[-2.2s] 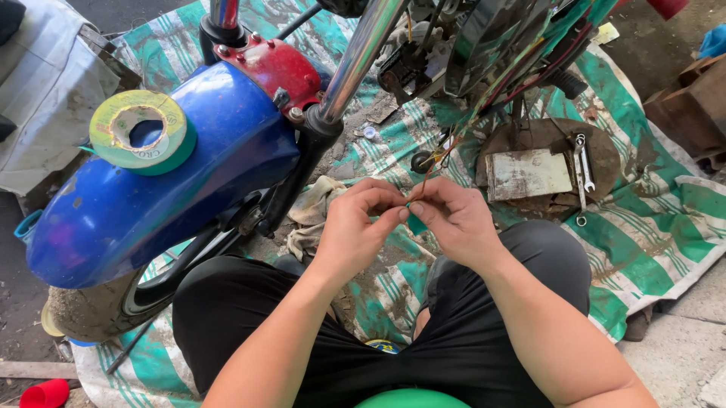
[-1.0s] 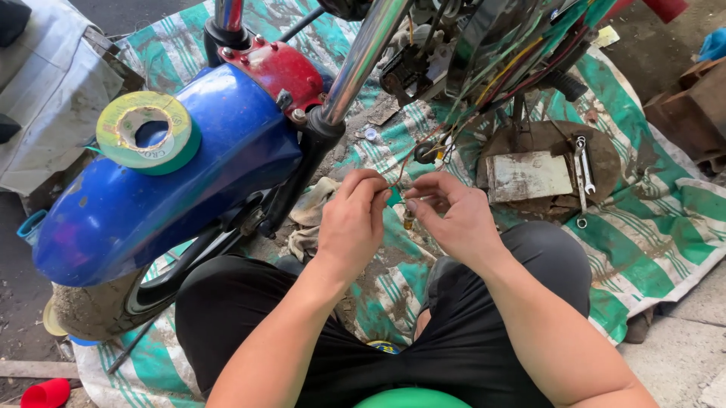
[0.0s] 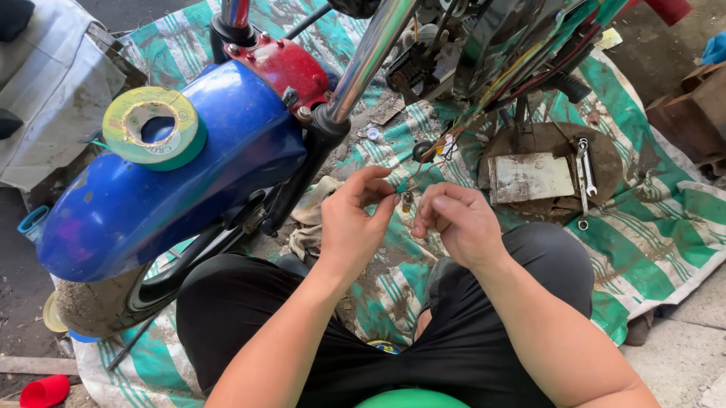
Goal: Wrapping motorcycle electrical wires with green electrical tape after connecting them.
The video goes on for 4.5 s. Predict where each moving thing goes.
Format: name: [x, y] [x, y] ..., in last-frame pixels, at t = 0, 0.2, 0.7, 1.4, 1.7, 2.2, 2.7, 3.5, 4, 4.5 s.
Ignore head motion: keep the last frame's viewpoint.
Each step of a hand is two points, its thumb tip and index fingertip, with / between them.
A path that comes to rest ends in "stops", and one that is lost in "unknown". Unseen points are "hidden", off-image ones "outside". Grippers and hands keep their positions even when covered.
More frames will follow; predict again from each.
strip of green tape: [403, 188] [402, 184] [405, 191] [406, 197] [407, 201] [394, 215] [408, 227] [402, 198] stops
thin red-brown wire: [417, 170] [410, 168] [428, 171] [425, 178] [425, 180] [426, 183] [427, 185] [409, 162] [414, 177] [407, 171]
left hand: [394, 197]/[388, 171] [394, 196]/[376, 161] [407, 207]/[392, 167] [402, 207]/[406, 195] [406, 200]/[410, 196] [398, 198]/[408, 190] [406, 217]/[406, 197] [400, 198]/[401, 172] [406, 209]/[401, 189] [404, 204]/[402, 176]
right hand: [434, 200]/[424, 215] [406, 233]/[429, 224] [415, 195]/[413, 194] [414, 199]/[414, 188] [416, 195]/[416, 194] [411, 206]/[411, 199] [411, 211]/[412, 206] [409, 205]/[413, 197] [407, 204]/[413, 197] [406, 202]/[414, 180]

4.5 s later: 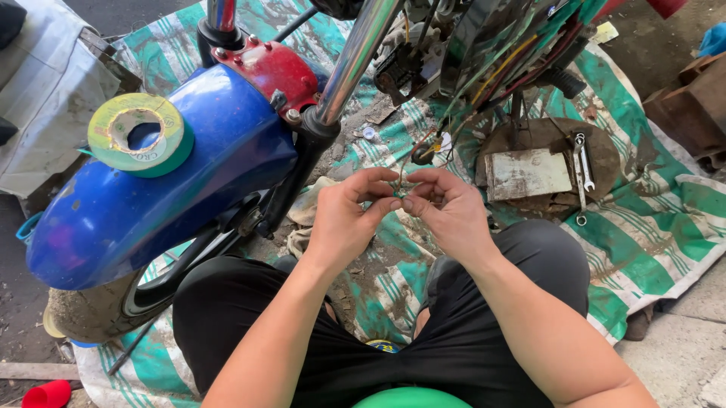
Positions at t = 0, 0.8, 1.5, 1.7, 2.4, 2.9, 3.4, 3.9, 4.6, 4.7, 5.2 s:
thin red-brown wire: [402, 170] [400, 161] [405, 165] [403, 166] [417, 165] [418, 175] [414, 176] [419, 156] [403, 161] [402, 164] [396, 151]
left hand: [398, 203]/[396, 175] [385, 189]/[394, 171] [396, 197]/[398, 186] [395, 192]/[397, 182] [401, 203]/[396, 193] [405, 205]/[383, 163] [396, 201]/[387, 163] [391, 207]/[395, 166] [402, 203]/[385, 161] [399, 201]/[384, 163] [397, 195]/[399, 179]
right hand: [401, 201]/[409, 178] [402, 197]/[411, 181] [405, 196]/[411, 178] [405, 191]/[413, 177] [406, 189]/[413, 174] [412, 190]/[403, 189] [407, 194]/[406, 188] [417, 183]/[416, 178] [409, 202]/[406, 188] [411, 195]/[407, 189] [409, 186]/[404, 181]

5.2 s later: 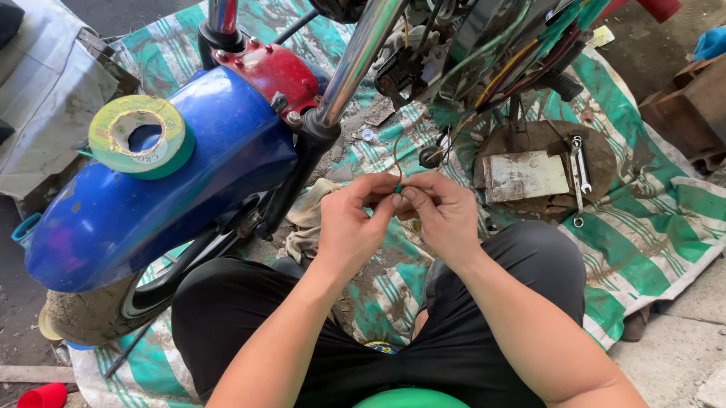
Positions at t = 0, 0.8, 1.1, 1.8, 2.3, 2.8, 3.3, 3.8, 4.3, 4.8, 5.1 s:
thin red-brown wire: [396, 153] [403, 153] [401, 156] [392, 154] [392, 149] [396, 152] [408, 154] [410, 157] [412, 154] hidden hidden
left hand: [397, 197]/[399, 181] [390, 189]/[394, 181] [399, 200]/[397, 183] [392, 193]/[374, 159] [392, 192]/[379, 155] [403, 196]/[398, 160] [401, 186]/[409, 171] [395, 189]/[393, 173] [403, 184]/[402, 170] [420, 181]/[419, 166] [412, 168]/[420, 138]
right hand: [409, 188]/[404, 183] [407, 191]/[406, 182] [408, 189]/[413, 181] [401, 197]/[397, 186] [395, 197]/[403, 180] [402, 198]/[406, 190] [398, 199]/[401, 193] [402, 204]/[403, 190] [374, 232]/[372, 231] [184, 191]/[158, 138] [189, 168]/[174, 147]

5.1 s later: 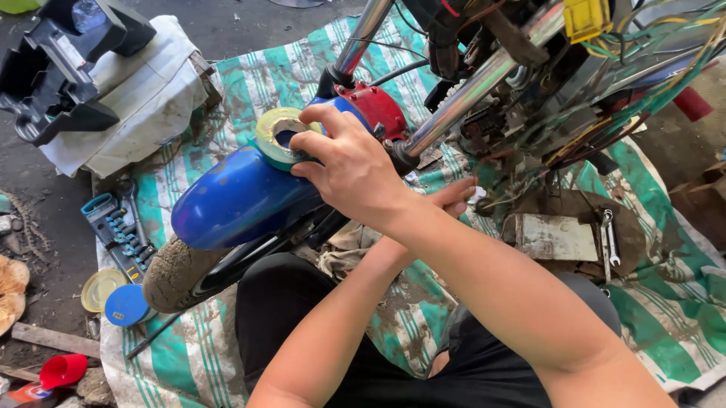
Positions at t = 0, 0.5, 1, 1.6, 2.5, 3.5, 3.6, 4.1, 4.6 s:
roll of green electrical tape: [284, 137] [454, 254] [449, 255] [441, 249] [455, 284] hidden hidden hidden [384, 230]
left hand: [463, 206]/[472, 182] [435, 213]/[444, 201] [436, 242]/[441, 219] [435, 227]/[445, 221] [430, 227]/[420, 204] [457, 252]/[449, 243] [456, 253]/[447, 244] [452, 248]/[441, 244] [446, 226]/[437, 225]
right hand: [297, 168]/[294, 149] [460, 274]/[462, 266] [451, 273]/[453, 267] [440, 260]/[443, 237] [442, 270]/[438, 275] [430, 282]/[429, 297] [428, 283]/[429, 298] [427, 285]/[425, 296] [378, 241]/[371, 219]

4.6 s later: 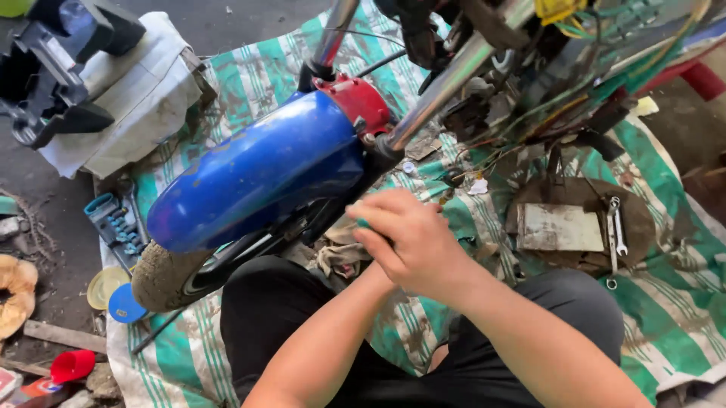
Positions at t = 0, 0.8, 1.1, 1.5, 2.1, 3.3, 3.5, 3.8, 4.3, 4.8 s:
roll of green electrical tape: [363, 224] [264, 127] stops
strip of green tape: hidden hidden [455, 249] [459, 250] [489, 251] [510, 247] [502, 253] [490, 264] stops
black wire with amber bulb socket: hidden hidden hidden [469, 204] [469, 204] [475, 228] [467, 229] [462, 251] [455, 238] [457, 241]
left hand: [439, 217]/[431, 217] [421, 218]/[432, 184] [434, 245]/[452, 192] [437, 248]/[457, 199] [467, 212]/[474, 185] [464, 224]/[480, 213] [457, 231]/[469, 215] [448, 229]/[458, 212] [445, 225]/[458, 220] [449, 223]/[463, 220]
right hand: [359, 235]/[352, 212] [295, 156]/[298, 85] [487, 243]/[496, 229] [459, 247]/[466, 238] [507, 251]/[507, 253] [487, 249]/[513, 248] [480, 256]/[507, 257] [470, 270]/[497, 266] stops

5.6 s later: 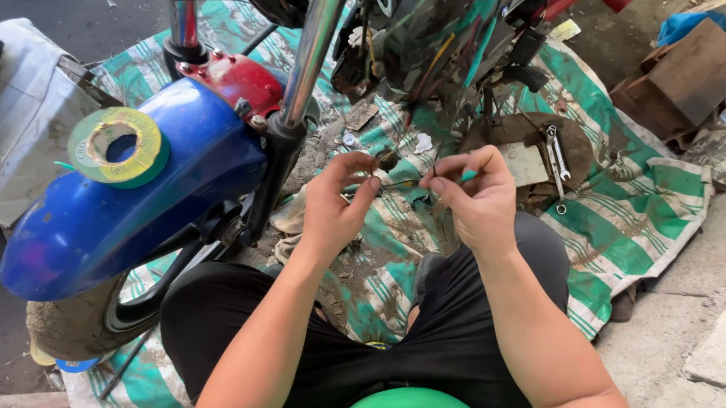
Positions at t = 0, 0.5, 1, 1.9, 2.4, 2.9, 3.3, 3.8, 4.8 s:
strip of green tape: [467, 176] [479, 203] [467, 188] [452, 188] [450, 195] [440, 201] [455, 189] [465, 187] [465, 191]
black wire with amber bulb socket: [404, 184] [445, 203] [435, 202] [411, 216] [418, 216] [404, 205] [419, 216] [433, 217] [438, 216]
left hand: [375, 177]/[370, 160] [446, 204]/[438, 172] [416, 185]/[428, 171] [381, 202]/[400, 184] [396, 204]/[405, 203] [387, 187]/[395, 174] [380, 190]/[391, 154] [426, 210]/[441, 151] [448, 212]/[460, 130]
right hand: [433, 180]/[471, 176] [451, 205]/[486, 201] [442, 208]/[479, 184] [424, 210]/[459, 187] [424, 214]/[459, 192] [409, 212]/[448, 200] [427, 201]/[463, 189] [439, 207]/[470, 186] [438, 209]/[469, 189]

